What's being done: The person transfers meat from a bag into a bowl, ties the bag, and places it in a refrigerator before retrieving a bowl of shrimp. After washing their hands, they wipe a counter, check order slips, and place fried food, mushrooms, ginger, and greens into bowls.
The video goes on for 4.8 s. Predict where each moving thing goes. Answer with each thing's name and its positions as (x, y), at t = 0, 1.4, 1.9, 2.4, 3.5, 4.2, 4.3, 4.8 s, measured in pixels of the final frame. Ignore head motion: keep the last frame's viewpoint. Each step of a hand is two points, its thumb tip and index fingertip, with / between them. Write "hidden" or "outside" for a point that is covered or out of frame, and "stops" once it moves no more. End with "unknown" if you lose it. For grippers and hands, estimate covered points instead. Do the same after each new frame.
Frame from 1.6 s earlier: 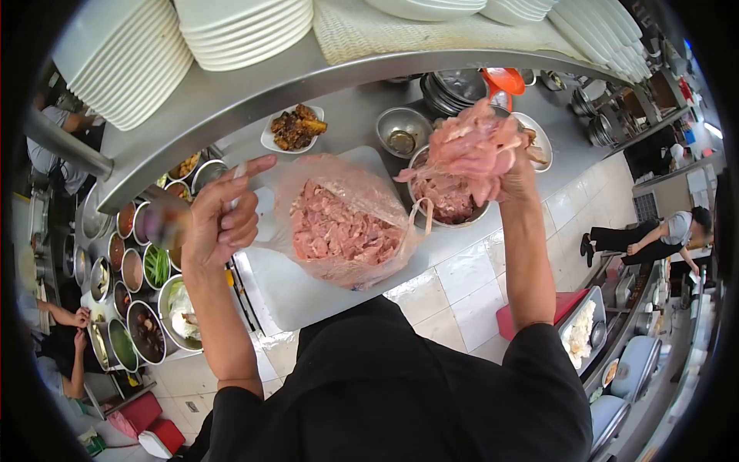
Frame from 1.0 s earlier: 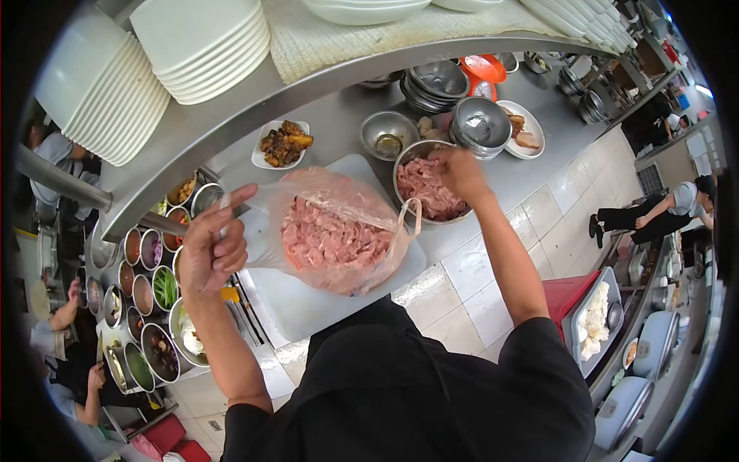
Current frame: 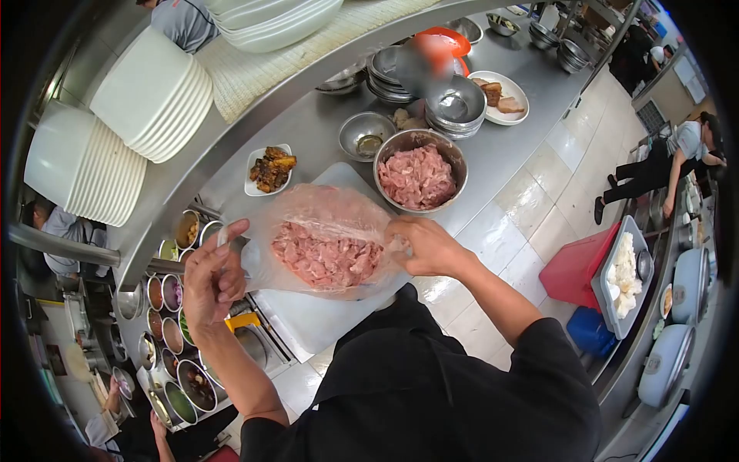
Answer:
plastic bag of raw meat: (327, 245) (294, 268) (271, 274) (296, 256) (294, 254) (299, 250) (305, 250) (266, 269)
left hand: (223, 245)/(244, 224) (229, 241)/(247, 219) (202, 243)/(221, 221) (203, 236)/(219, 215) (204, 239)/(220, 220) (218, 235)/(232, 214) (219, 234)/(234, 213) (220, 216)/(232, 217)
right hand: (403, 251)/(393, 237) (299, 235)/(290, 216) (299, 236)/(283, 211) (303, 245)/(283, 227) (350, 159)/(331, 136) (359, 258)/(341, 250) (356, 250)/(343, 241) (319, 273)/(353, 281)

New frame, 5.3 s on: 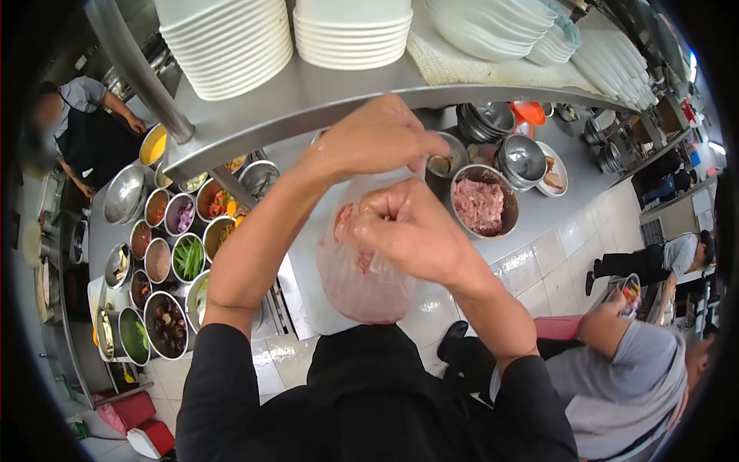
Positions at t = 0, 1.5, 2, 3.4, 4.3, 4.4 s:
plastic bag of raw meat: (367, 263) (359, 278) (358, 274) (358, 264) stops
left hand: (443, 144)/(416, 161) (337, 246)/(353, 274) (353, 252)/(360, 266) (313, 192)/(299, 170) (364, 235)/(360, 245) (362, 233)/(358, 243)
right hand: (353, 225)/(386, 242) (348, 247)/(342, 249) (353, 237)/(350, 238) (338, 219)/(336, 225) (339, 203)/(334, 206) (333, 197)/(332, 201)

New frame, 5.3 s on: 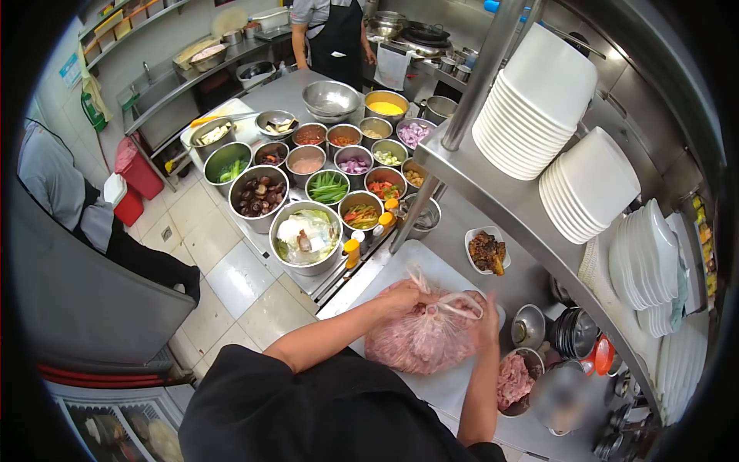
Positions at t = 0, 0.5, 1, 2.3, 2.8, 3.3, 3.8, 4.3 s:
plastic bag of raw meat: (425, 330) (421, 330) (421, 331) (429, 329) (409, 334) (358, 344) (242, 144) (184, 93)
left hand: (435, 297)/(436, 299) (432, 293)/(437, 293) (433, 308)/(435, 302) (395, 345)/(395, 340) (213, 302)/(211, 304) (189, 232)/(188, 234) (187, 214)/(186, 218) (148, 193)/(148, 199)
right hand: (482, 288)/(456, 299) (432, 315)/(434, 305) (438, 310)/(437, 309) (419, 327)/(431, 311) (421, 318)/(440, 303) (391, 318)/(397, 343) (251, 125)/(255, 116) (186, 70)/(193, 61)

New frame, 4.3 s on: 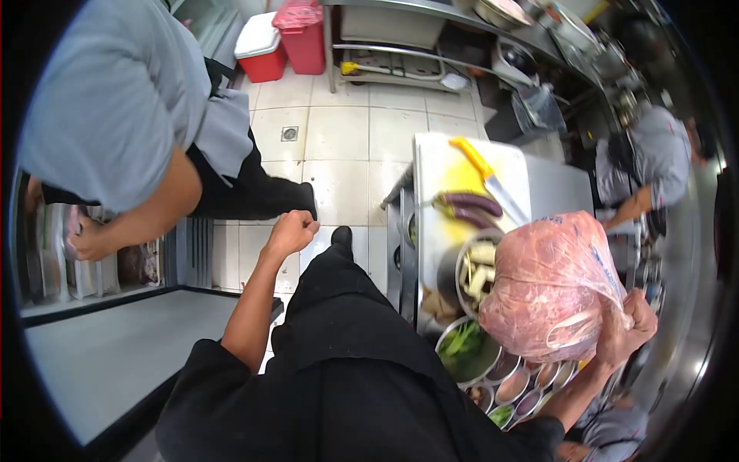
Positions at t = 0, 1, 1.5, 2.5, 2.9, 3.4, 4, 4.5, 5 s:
plastic bag of raw meat: (554, 286) (351, 14) (288, 5) (234, 26) (214, 44) (199, 46) (180, 44) (165, 56) (151, 69)
gray refrigerator door: hidden (131, 34) (118, 52) (117, 121) (107, 127) stops
steel bowl of shrimp: hidden hidden hidden (128, 92) (128, 92) (132, 90) (154, 66) (142, 56) (124, 84)
left hand: (317, 221)/(311, 224) (213, 30)/(209, 35) outside (212, 41)/(200, 52) (270, 83)/(280, 89) (136, 91)/(141, 95) (184, 60)/(183, 62) (175, 44)/(174, 45) (134, 86)/(134, 90)
right hand: (607, 292)/(623, 321) (357, 8)/(376, 6) outside (231, 25)/(231, 28) (208, 45)/(210, 48) (197, 47)/(198, 48) (171, 55)/(173, 57) (133, 80)/(134, 82) (139, 63)/(139, 66)

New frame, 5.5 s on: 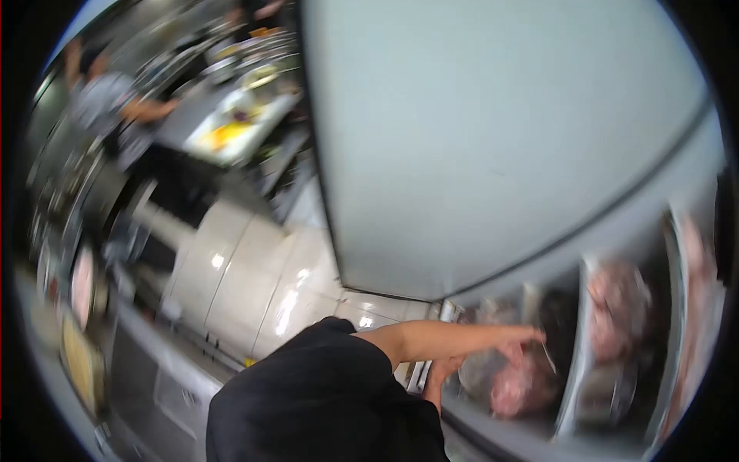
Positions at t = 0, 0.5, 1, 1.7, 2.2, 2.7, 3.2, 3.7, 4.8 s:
gray refrigerator door: (485, 139) (411, 215) (352, 193) (356, 366) outside outside outside outside outside
left hand: (543, 337)/(528, 348) (277, 283)/(289, 283) (178, 310)/(186, 310) (153, 301)/(158, 301) (177, 352)/(181, 352) (161, 415)/(166, 414) (156, 437)/(154, 428) (138, 430)/(137, 425) outside/(558, 460)
right hand: (451, 332)/(460, 328) (302, 273)/(301, 263) (335, 239)/(339, 233) (332, 273)/(342, 268) (166, 294)/(164, 293) (134, 428)/(125, 426) (152, 443)/(151, 451) (147, 438)/(150, 434) (180, 434)/(179, 425)

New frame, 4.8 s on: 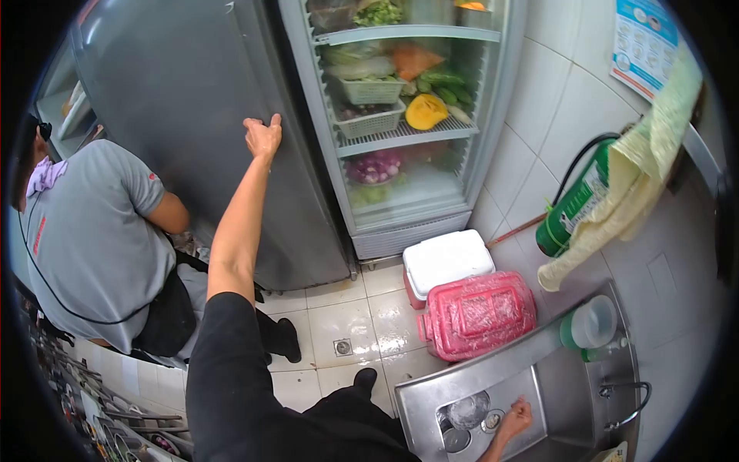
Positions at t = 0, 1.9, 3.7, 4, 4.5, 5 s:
gray refrigerator door: (214, 133) (102, 220) (122, 304) (121, 243) (135, 239) (215, 188)
left hand: (277, 115)/(258, 121) (228, 332)/(206, 327) (196, 344)/(190, 354) (202, 348)/(193, 355) (236, 345)/(218, 333) (244, 387)/(247, 394)
right hand: (521, 396)/(513, 404) (449, 336)/(456, 335) (156, 96)/(160, 86) (190, 192)/(199, 192) (275, 355)/(263, 334) (311, 241)/(324, 259)

